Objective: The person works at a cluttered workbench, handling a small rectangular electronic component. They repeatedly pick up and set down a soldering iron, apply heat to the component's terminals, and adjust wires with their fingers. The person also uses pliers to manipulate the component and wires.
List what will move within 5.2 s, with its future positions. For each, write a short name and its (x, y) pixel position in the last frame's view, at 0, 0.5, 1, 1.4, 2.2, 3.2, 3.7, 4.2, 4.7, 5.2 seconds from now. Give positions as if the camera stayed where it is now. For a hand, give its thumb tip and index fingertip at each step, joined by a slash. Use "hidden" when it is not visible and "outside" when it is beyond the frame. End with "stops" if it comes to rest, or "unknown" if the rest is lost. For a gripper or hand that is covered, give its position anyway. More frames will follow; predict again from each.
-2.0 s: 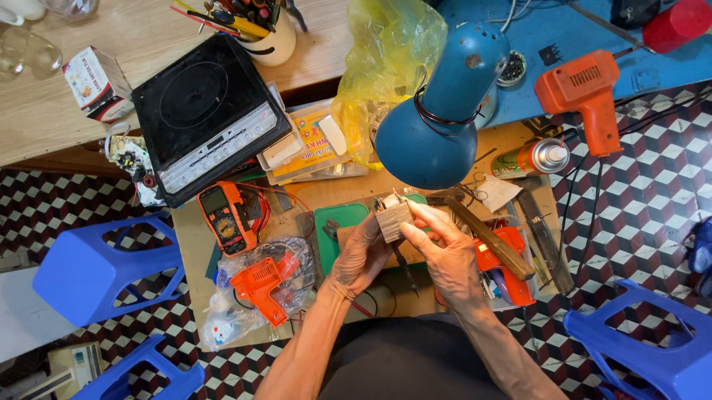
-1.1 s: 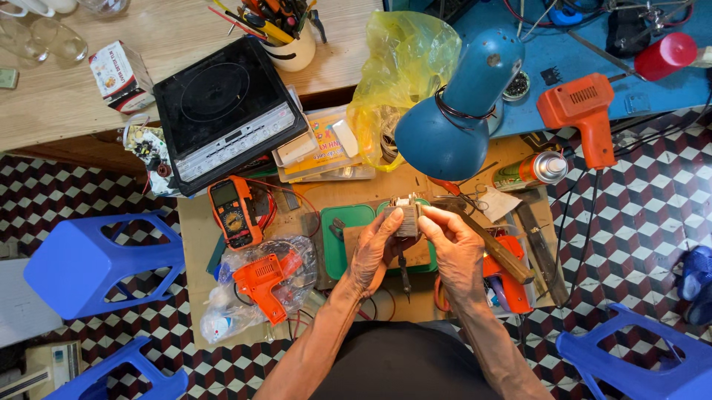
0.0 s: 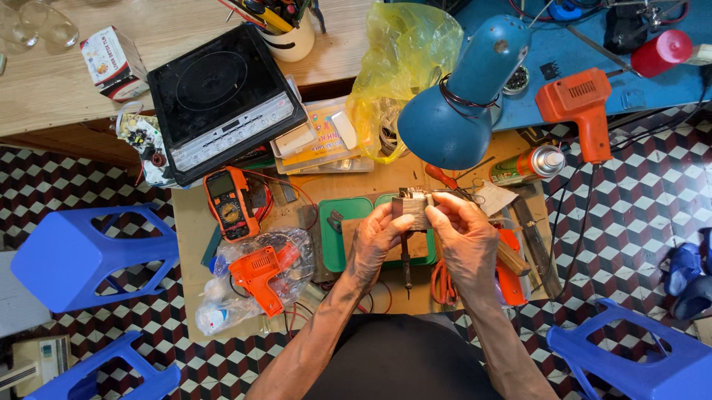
small laminated metal transformer: (411, 211) (409, 208) (412, 208) (410, 207) (409, 205) (394, 194) (389, 196) (379, 201) (390, 205) (393, 204)
thin metal lamination strip: hidden hidden hidden hidden hidden hidden hidden (425, 196) (409, 202) (411, 200)
left hand: (408, 218)/(411, 204) (413, 219)/(408, 200) (418, 217)/(411, 201) (418, 214)/(409, 195) (410, 211)/(402, 192) (394, 191)/(395, 181) (399, 198)/(399, 186) (364, 185)/(389, 191) (374, 194)/(392, 195) (376, 194)/(397, 192)
right hand: (432, 213)/(436, 196) (426, 215)/(430, 196) (436, 227)/(434, 194) (428, 234)/(431, 192) (424, 228)/(430, 195) (407, 220)/(412, 180) (407, 210)/(411, 185) (421, 208)/(428, 188) (410, 214)/(413, 193) (412, 211)/(415, 192)

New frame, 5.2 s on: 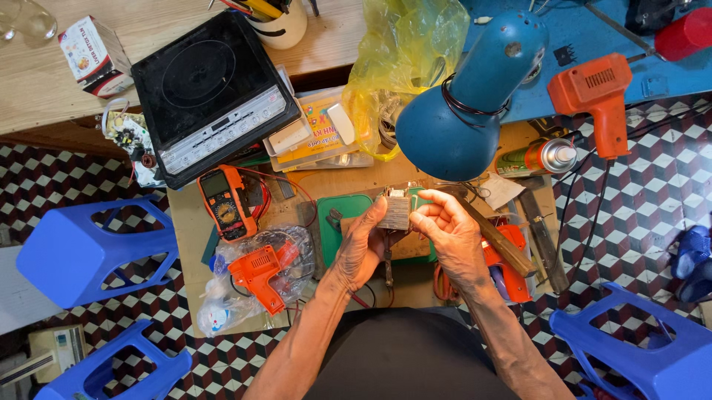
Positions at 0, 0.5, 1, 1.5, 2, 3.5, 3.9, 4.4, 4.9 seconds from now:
left hand: (377, 202)/(400, 196) (376, 205)/(393, 200) (392, 212)/(401, 197) (395, 212)/(406, 201) (394, 212)/(406, 205) (409, 222)/(407, 201) (394, 210)/(405, 203) (384, 206)/(397, 201) (395, 211)/(410, 204)
right hand: (416, 216)/(418, 194) (413, 221)/(415, 198) (418, 223)/(419, 207) (420, 226)/(422, 208) (419, 225)/(418, 208) (414, 232)/(423, 204) (441, 218)/(419, 202) (448, 214)/(426, 208) (405, 227)/(417, 209)

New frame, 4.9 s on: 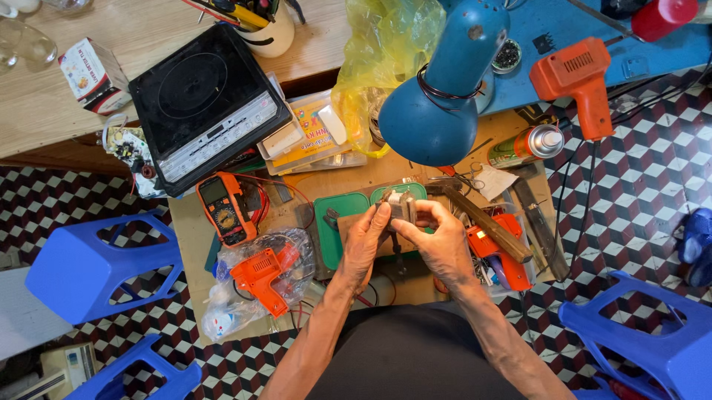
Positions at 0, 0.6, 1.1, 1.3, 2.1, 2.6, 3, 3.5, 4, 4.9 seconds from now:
small laminated metal transformer: (398, 210) (387, 220) (389, 230) (394, 234) (388, 229) (392, 223) (392, 223) (391, 226) (388, 227) (384, 231)
wooden-handled hammer: (483, 220) (483, 220) (483, 220) (483, 220) (466, 214) (435, 241) (435, 233) (435, 236) (430, 236) (419, 243)
left hand: (384, 208)/(400, 202) (396, 229)/(392, 215) (396, 243)/(386, 228) (397, 246)/(388, 220) (382, 240)/(370, 228) (389, 229)/(378, 220) (390, 229)/(380, 222) (391, 230)/(379, 223) (389, 229)/(378, 222) (398, 239)/(378, 222)
right hand: (394, 223)/(407, 206) (389, 250)/(398, 224) (407, 264)/(406, 241) (444, 255)/(446, 238) (467, 230)/(472, 221) (437, 249)/(429, 231) (434, 241)/(428, 230) (431, 246)/(427, 233) (428, 249)/(424, 233) (419, 259)/(411, 238)

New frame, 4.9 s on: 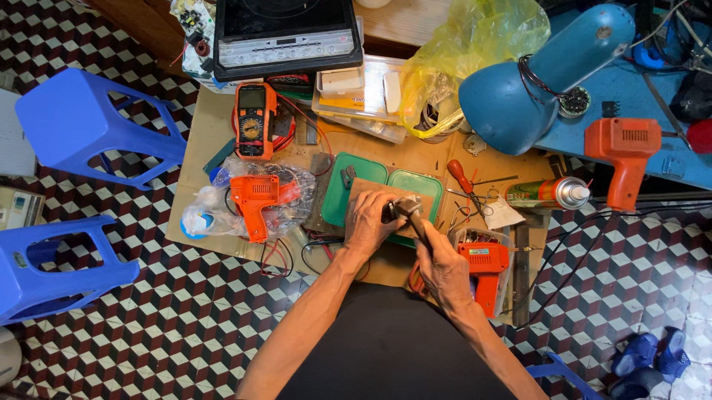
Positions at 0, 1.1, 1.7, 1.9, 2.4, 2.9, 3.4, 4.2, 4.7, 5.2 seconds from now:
small laminated metal transformer: (394, 210) (419, 214) (417, 221) (413, 216) (410, 219) (403, 217) (404, 221) (404, 221) (403, 223) (399, 224)
wooden-handled hammer: (423, 233) (490, 237) (482, 229) (496, 251) stops
thin metal lamination strip: hidden hidden hidden hidden (356, 210) (357, 205) (380, 208) (378, 252) (381, 214) (384, 214)
left hand: (404, 223)/(394, 198) (418, 229)/(416, 199) (421, 245)/(409, 209) (410, 234)/(407, 203) (392, 235)/(381, 213) (360, 212)/(353, 205) (369, 215)/(374, 217) (372, 254)/(378, 244) (375, 220)/(378, 210) (381, 222)/(383, 211)
right hand: (418, 245)/(420, 223) (493, 248)/(498, 230) (487, 240)/(491, 229) (461, 240)/(458, 223) (408, 235)/(426, 214) (399, 232)/(422, 201) (441, 238)/(437, 230) (380, 262)/(383, 247) (415, 232)/(421, 223) (406, 230)/(411, 221)

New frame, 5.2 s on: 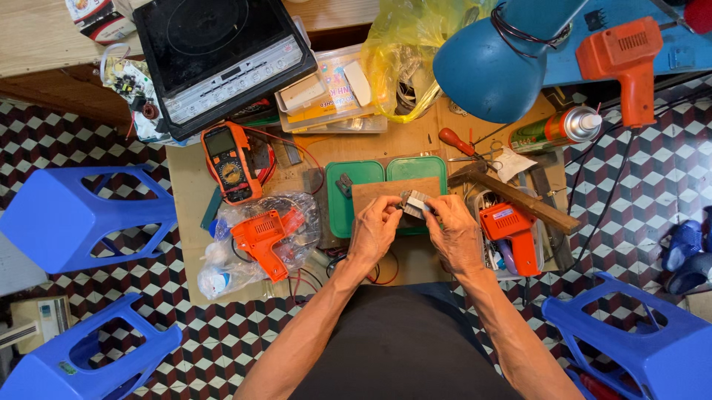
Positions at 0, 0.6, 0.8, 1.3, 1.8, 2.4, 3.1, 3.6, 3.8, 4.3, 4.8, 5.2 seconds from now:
left hand: (399, 213)/(397, 201) (410, 206)/(412, 194) (415, 204)/(416, 196) (417, 211)/(422, 200) (415, 225)/(424, 199) (420, 201)/(426, 177) (421, 212)/(418, 144) (415, 206)/(427, 173) (416, 205)/(429, 173) (416, 205)/(429, 173) (426, 207)/(427, 175) (427, 209)/(428, 177)
right hand: (427, 213)/(428, 203) (427, 212)/(430, 199) (429, 216)/(434, 199) (489, 193)/(495, 181) (423, 230)/(435, 193) (426, 205)/(433, 183) (428, 192)/(433, 176) (427, 194)/(433, 184) (442, 176)/(434, 182) stops

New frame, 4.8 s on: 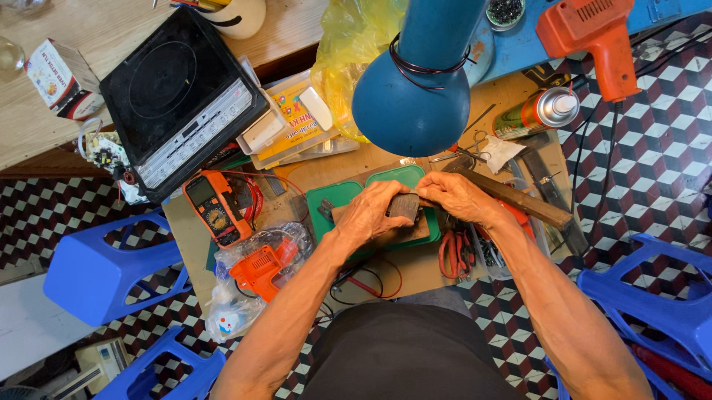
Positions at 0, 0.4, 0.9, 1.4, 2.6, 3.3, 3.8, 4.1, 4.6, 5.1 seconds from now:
small laminated metal transformer: (404, 207) (401, 209) (404, 228) (406, 230) (404, 225) (404, 225) (405, 224) (406, 225) (399, 228) (396, 228)
left hand: (409, 224)/(405, 190) (409, 226)/(405, 193) (406, 243)/(406, 223) (403, 235)/(400, 226) (399, 232)/(397, 221) (399, 230)/(398, 220) (405, 232)/(401, 221) (405, 234)/(401, 223) (385, 240)/(379, 230) (387, 235)/(383, 226)
right hand: (422, 190)/(418, 195) (423, 191)/(418, 194) (419, 239)/(419, 212) (458, 200)/(459, 194) (410, 239)/(411, 236) stops

